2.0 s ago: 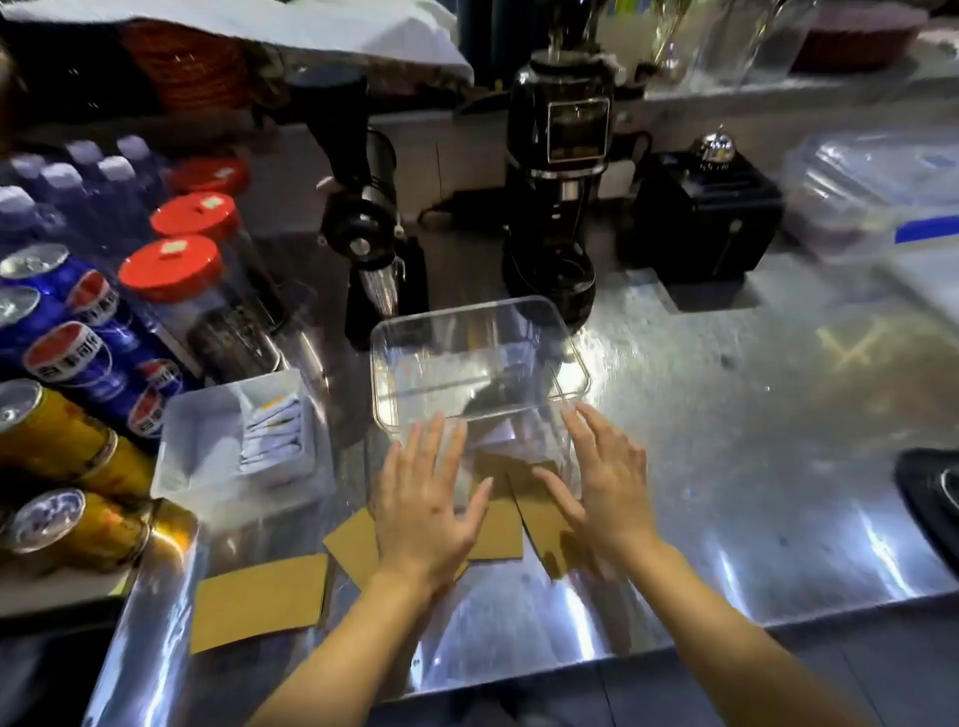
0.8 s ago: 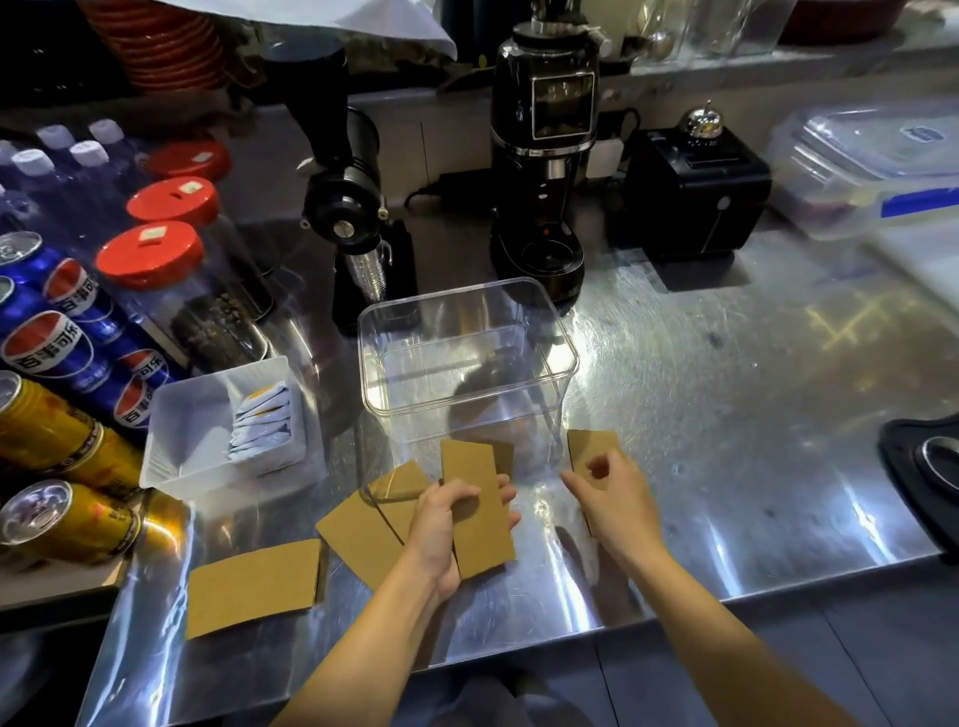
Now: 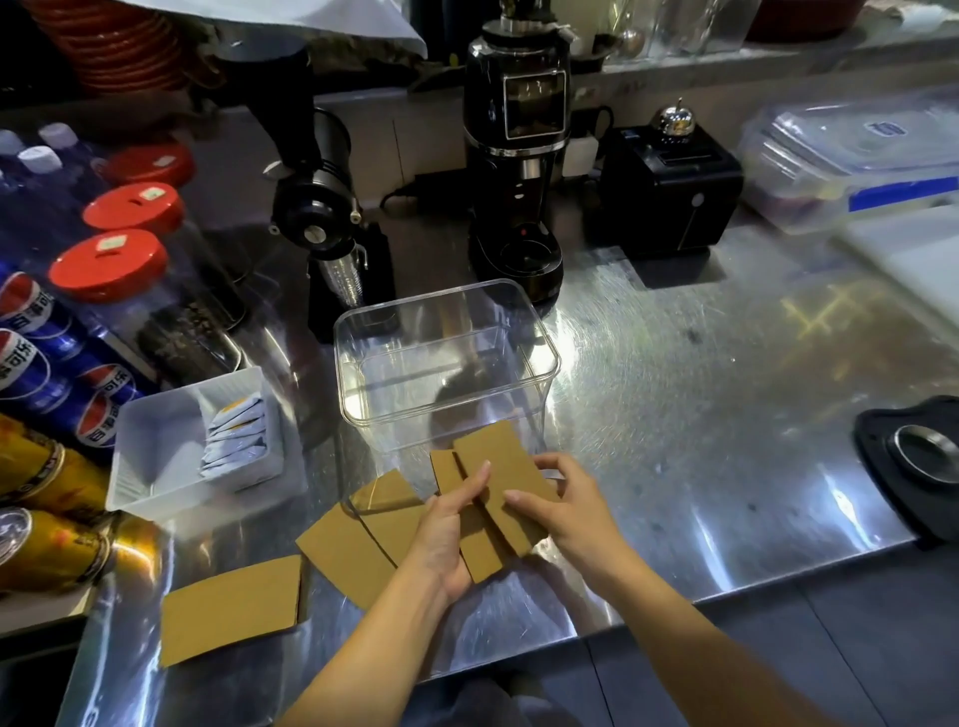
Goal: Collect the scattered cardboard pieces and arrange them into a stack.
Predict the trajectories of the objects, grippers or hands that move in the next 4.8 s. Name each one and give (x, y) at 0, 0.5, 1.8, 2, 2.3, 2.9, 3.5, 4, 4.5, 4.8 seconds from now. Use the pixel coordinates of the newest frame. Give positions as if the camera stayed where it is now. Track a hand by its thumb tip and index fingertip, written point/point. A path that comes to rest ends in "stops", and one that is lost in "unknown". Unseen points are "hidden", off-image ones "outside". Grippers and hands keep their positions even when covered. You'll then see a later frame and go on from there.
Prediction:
stack of brown cardboard sleeves: (469, 522) (427, 513) (361, 548) (361, 543) (308, 570) (298, 569) (295, 560) (239, 583) (270, 563) (316, 557)
brown cardboard sleeve: (473, 472) (473, 472) (378, 524) hidden hidden hidden hidden hidden hidden hidden
brown cardboard sleeve: (393, 513) (393, 513) hidden hidden (371, 533) (378, 510) (270, 556) hidden hidden hidden
brown cardboard sleeve: (348, 555) (348, 555) (348, 555) (348, 555) (348, 555) (348, 555) (348, 555) (385, 541) (411, 521) (391, 519)
left hand: (500, 469)/(513, 478) (430, 490)/(460, 479) (395, 495)/(421, 490) (377, 524)/(406, 495) (321, 520)/(334, 505) (315, 514)/(325, 510) (312, 532)/(336, 501) (235, 533)/(257, 514) (273, 510)/(288, 502) (335, 501)/(372, 498)
right hand: (502, 492)/(519, 466) (482, 476)/(499, 475) (410, 482)/(417, 493) (390, 490)/(400, 503) (395, 530)/(420, 501) (417, 507)/(421, 500) (349, 524)/(363, 514) (368, 585)/(391, 522) (402, 513)/(413, 502) (384, 515)/(393, 499)

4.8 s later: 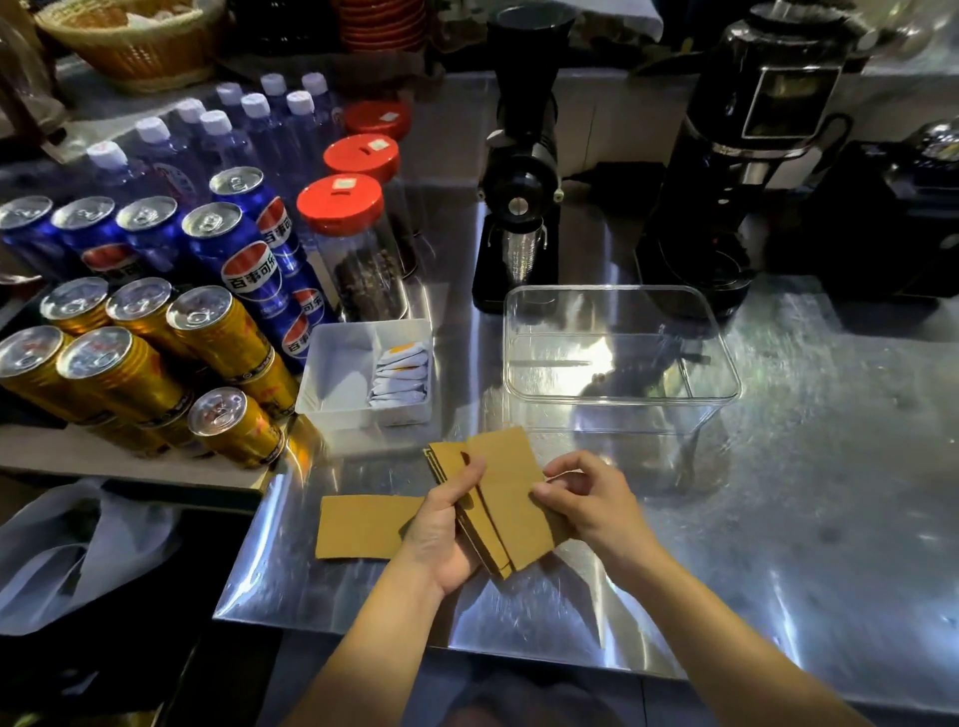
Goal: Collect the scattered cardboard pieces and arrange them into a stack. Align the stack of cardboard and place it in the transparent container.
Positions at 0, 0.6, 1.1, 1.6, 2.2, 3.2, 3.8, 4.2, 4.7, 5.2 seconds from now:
stack of brown cardboard sleeves: (470, 510) (512, 530) (575, 482) (585, 495) (580, 485) (582, 490) (549, 458) (426, 468) (378, 518) (379, 528)
left hand: (493, 464)/(523, 471) (549, 540)/(558, 527) (540, 496)/(528, 484) (558, 457)/(556, 472) (549, 454)/(555, 463) (530, 496)/(530, 482) (495, 463)/(493, 434) (371, 470)/(375, 440) (327, 516)/(318, 496) (358, 525)/(336, 535)
right hand: (530, 490)/(543, 479) (533, 507)/(526, 422) (607, 494)/(618, 477) (621, 456)/(612, 461) (618, 456)/(611, 456) (614, 494)/(622, 463) (598, 473)/(611, 451) (476, 471)/(488, 451) (424, 526)/(439, 507) (393, 529)/(427, 530)

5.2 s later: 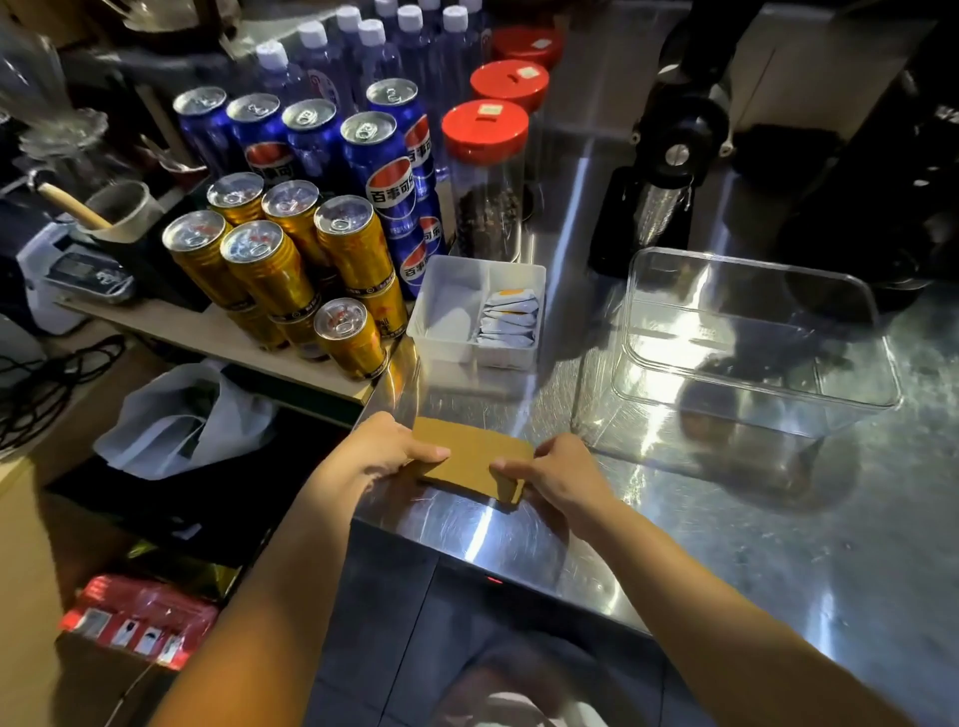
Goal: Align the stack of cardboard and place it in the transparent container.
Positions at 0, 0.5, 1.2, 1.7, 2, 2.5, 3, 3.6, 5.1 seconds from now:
stack of brown cardboard sleeves: (470, 459) (564, 439) (695, 460) (689, 458) (686, 471) (709, 487) (685, 475) (702, 482) (751, 299)
left hand: (451, 451)/(426, 457) (539, 454)/(528, 415) (681, 452)/(647, 401) (645, 400)/(659, 421) (648, 416)/(651, 388) (684, 439)/(696, 418) (685, 462)/(670, 425) (655, 485)/(659, 440) (708, 290)/(711, 287)
right hand: (488, 462)/(516, 471) (592, 471)/(599, 438) (707, 490)/(742, 444) (744, 438)/(733, 441) (736, 458)/(718, 442) (756, 464)/(758, 440) (761, 458)/(732, 470) (715, 490)/(741, 459) (796, 314)/(812, 308)

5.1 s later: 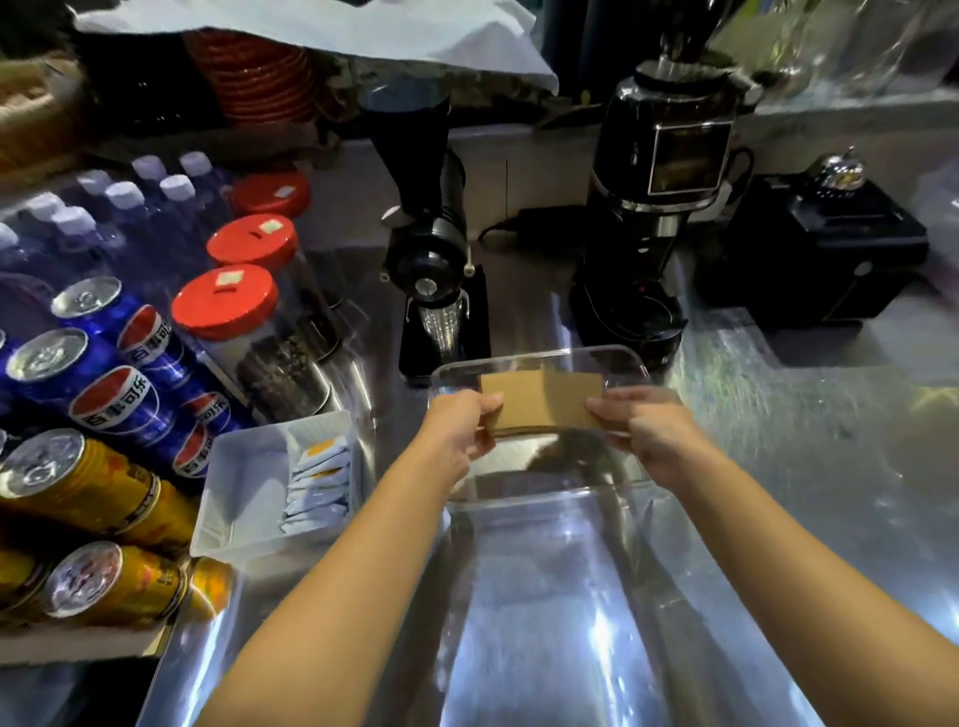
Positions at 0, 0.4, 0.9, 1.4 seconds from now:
right hand: (583, 405)/(592, 396) (571, 410)/(578, 403) (564, 402)/(579, 405) (567, 391)/(573, 396)

